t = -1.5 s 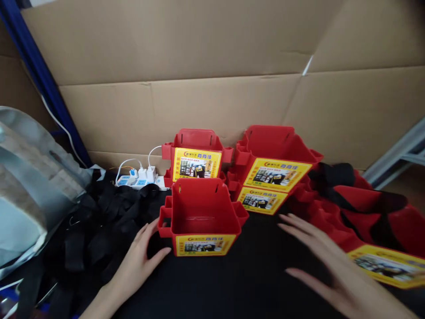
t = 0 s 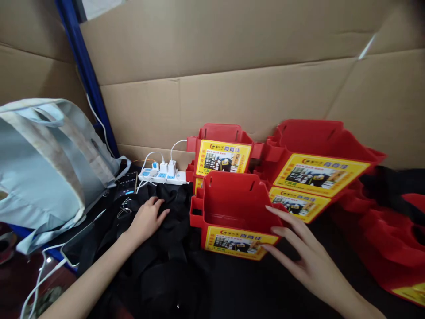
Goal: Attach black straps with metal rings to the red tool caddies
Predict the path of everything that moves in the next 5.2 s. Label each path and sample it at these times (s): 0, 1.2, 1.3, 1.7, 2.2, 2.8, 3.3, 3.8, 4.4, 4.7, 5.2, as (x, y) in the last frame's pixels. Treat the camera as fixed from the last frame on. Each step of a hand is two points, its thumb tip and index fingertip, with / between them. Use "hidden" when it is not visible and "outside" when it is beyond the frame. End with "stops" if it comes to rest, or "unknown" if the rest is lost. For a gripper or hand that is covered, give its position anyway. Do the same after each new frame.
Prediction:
red tool caddy with yellow label: (236, 217) (242, 217) (244, 218) (254, 227) (251, 226) (245, 261) stops
black strap with metal rings: hidden hidden hidden hidden (188, 234) (209, 183) (327, 165) (277, 177) (289, 148) (251, 141) (252, 173)
left hand: (163, 205)/(161, 197) (194, 209)/(200, 192) (207, 224)/(214, 204) (200, 220)/(207, 198) (188, 240)/(191, 225) (202, 168)/(203, 164) (213, 184)/(204, 189) (220, 169)/(205, 177) (198, 160)/(186, 166) (205, 154)/(196, 159) (235, 177)/(227, 178)
right hand: (268, 244)/(269, 233) (277, 239)/(274, 218) (280, 239)/(275, 220) (301, 241)/(294, 236) (300, 239)/(291, 235) (271, 221)/(280, 181) unknown

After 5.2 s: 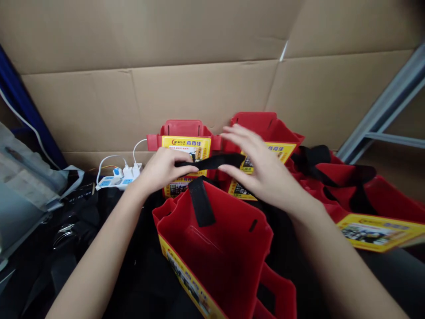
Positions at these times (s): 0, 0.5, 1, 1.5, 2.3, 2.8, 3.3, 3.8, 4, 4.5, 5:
red tool caddy with yellow label: (218, 250) (218, 250) (218, 250) (218, 250) (218, 250) (218, 250) (218, 250) (218, 250) (218, 250) (211, 268) (216, 260)
black strap with metal rings: (212, 162) (221, 161) (241, 152) (235, 169) (295, 177) (361, 208) outside (253, 183) (254, 181) (261, 208) (255, 200)
left hand: (198, 169)/(191, 172) (185, 163)/(187, 163) (168, 168)/(170, 166) (193, 177)/(196, 175) (281, 185)/(288, 167) (226, 134)/(222, 137) (265, 183)/(280, 167) (274, 187)/(264, 178) (265, 174)/(266, 174) (228, 207)/(222, 208) (224, 203)/(221, 204)
right hand: (223, 166)/(220, 141) (254, 158)/(248, 157) (313, 141)/(318, 139) (251, 174)/(254, 180) (322, 182)/(307, 176) unknown

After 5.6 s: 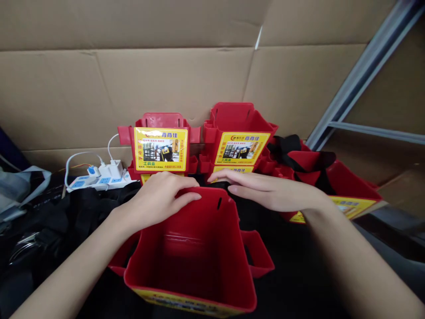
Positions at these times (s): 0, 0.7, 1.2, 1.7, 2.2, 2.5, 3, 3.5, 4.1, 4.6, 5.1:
red tool caddy with yellow label: (190, 248) (190, 249) (190, 247) (189, 248) (189, 247) (189, 247) (189, 248) (190, 249) (179, 249) (193, 238) (198, 246)
black strap with metal rings: (216, 183) (239, 204) (240, 204) (239, 204) (238, 204) (234, 201) (233, 201) (217, 207) (197, 243) (120, 214) (93, 217)
left hand: (198, 193)/(196, 197) (198, 194)/(196, 196) (199, 194)/(195, 196) (199, 194)/(195, 196) (199, 194)/(196, 196) (198, 194)/(195, 196) (198, 194)/(196, 195) (199, 194)/(196, 195) (193, 214)/(224, 223) unknown
right hand: (228, 189)/(209, 186) (223, 193)/(217, 198) (222, 188)/(216, 194) (219, 189)/(211, 194) (222, 192)/(208, 190) (229, 192)/(214, 191) (228, 194)/(209, 184) (224, 202)/(216, 212) outside (215, 197)/(205, 194) (208, 264)/(193, 271)

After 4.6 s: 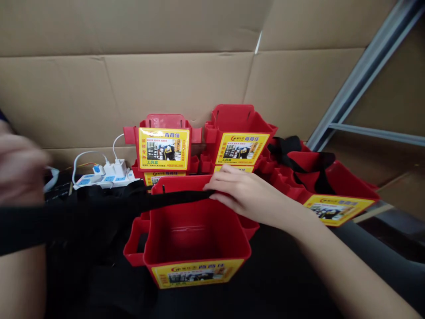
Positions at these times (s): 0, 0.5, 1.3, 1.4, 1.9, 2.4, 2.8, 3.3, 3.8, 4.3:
red tool caddy with yellow label: (194, 232) (199, 237) (199, 237) (199, 237) (204, 234) stops
black strap with metal rings: (126, 208) (108, 204) (144, 213) (146, 212) (145, 240) (151, 245) (177, 187) (179, 187) (200, 220) (211, 202)
right hand: (215, 193)/(206, 191) (208, 249)/(195, 256) (213, 181)/(204, 149) (206, 177)/(192, 168) (200, 170)/(192, 171) (188, 179)/(182, 179) (221, 168)/(214, 165) (222, 179)/(213, 176) (212, 176)/(200, 168) (203, 177)/(192, 177)

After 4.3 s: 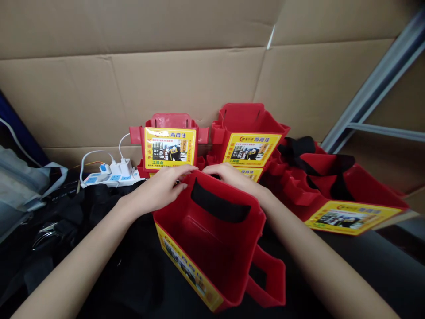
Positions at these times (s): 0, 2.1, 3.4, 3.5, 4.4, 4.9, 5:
red tool caddy with yellow label: (209, 239) (213, 250) stops
black strap with metal rings: (218, 206) (191, 180) (155, 142) (204, 173) (212, 160) (213, 171) (211, 172)
left hand: (186, 183)/(198, 168) (183, 181)/(183, 182) (179, 156)/(159, 159) (194, 165)/(174, 163) (208, 173)/(202, 169) (210, 173)/(203, 168) (214, 164)/(203, 167)
right hand: (209, 180)/(198, 179) (197, 187)/(194, 180) unknown

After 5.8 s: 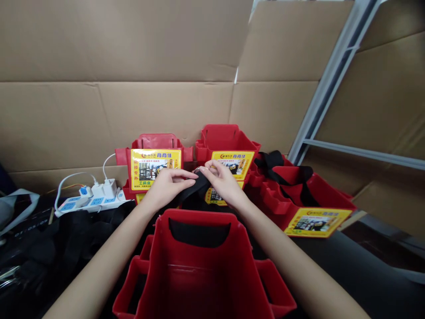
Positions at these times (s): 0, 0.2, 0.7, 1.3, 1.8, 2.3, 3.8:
black strap with metal rings: (197, 184) (195, 181) (194, 189) (192, 186) (202, 176) (197, 177) (198, 181)
left hand: (195, 181)/(198, 177) (192, 177)/(188, 173) (195, 180)/(193, 175) (193, 176)/(193, 174) (196, 177)/(193, 177) (188, 176)/(186, 174) (199, 190)/(193, 183)
right hand: (199, 167)/(207, 170) (199, 164)/(199, 171) (194, 174)/(191, 175) (198, 175)/(200, 177) (222, 151)/(222, 154) (200, 179)/(191, 174) (198, 187)/(196, 180)

